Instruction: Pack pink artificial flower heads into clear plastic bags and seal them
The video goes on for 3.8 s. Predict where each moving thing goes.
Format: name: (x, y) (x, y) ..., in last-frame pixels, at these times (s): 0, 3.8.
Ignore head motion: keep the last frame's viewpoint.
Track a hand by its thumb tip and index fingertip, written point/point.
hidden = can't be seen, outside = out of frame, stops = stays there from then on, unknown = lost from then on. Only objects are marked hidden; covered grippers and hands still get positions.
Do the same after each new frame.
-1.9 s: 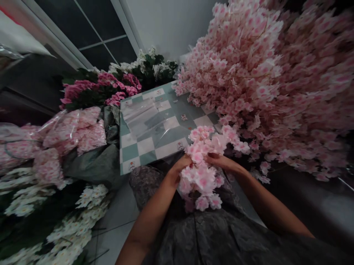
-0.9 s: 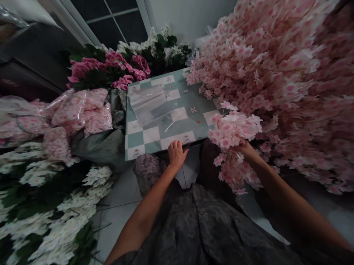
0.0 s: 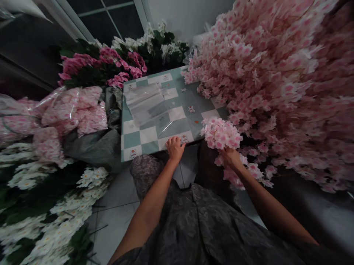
bunch of pink artificial flower heads: (228, 147) (196, 147)
clear plastic bag: (170, 124) (172, 133)
left hand: (184, 144)/(181, 141) (178, 131)/(179, 130)
right hand: (221, 151)/(218, 152) (184, 140)/(183, 138)

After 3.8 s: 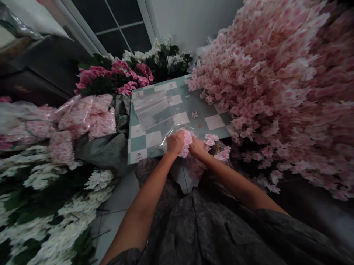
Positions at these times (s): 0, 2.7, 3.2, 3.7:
bunch of pink artificial flower heads: (200, 151) hidden (194, 152) (204, 139)
clear plastic bag: (177, 137) (186, 131) (182, 130) (191, 123)
left hand: (183, 134)/(184, 134) (181, 144)/(184, 143) (187, 141)/(192, 137) (192, 136)/(194, 127)

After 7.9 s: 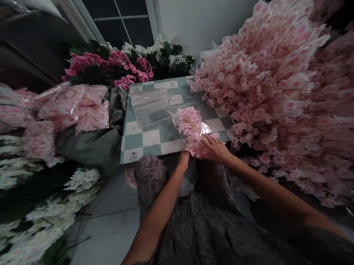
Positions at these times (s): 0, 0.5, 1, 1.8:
bunch of pink artificial flower heads: (192, 129) (185, 127) stops
clear plastic bag: (189, 128) (182, 127) (181, 127) (184, 130)
left hand: (193, 150)/(194, 148) (192, 148)/(190, 145) (190, 148)/(190, 150) (185, 157)/(185, 157)
right hand: (202, 152)/(199, 140) (187, 144)/(184, 138) (193, 151)/(188, 144) (195, 142)/(191, 141)

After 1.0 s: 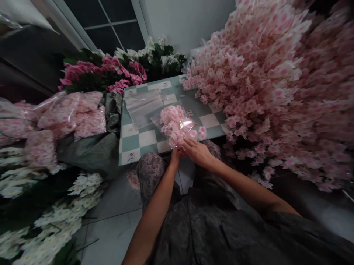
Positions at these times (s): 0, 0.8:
left hand: (186, 145)/(186, 147) (181, 154)/(181, 154)
right hand: (188, 147)/(183, 141) (190, 139)/(187, 138)

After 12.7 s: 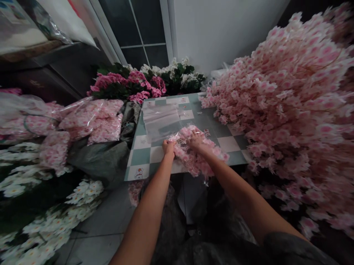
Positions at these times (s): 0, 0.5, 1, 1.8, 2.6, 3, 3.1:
left hand: (176, 143)/(171, 142) (176, 141)/(171, 141) (176, 140)/(171, 141) (206, 178)/(205, 170) (195, 167)/(197, 167) (193, 169)/(196, 170) (192, 169)/(196, 170)

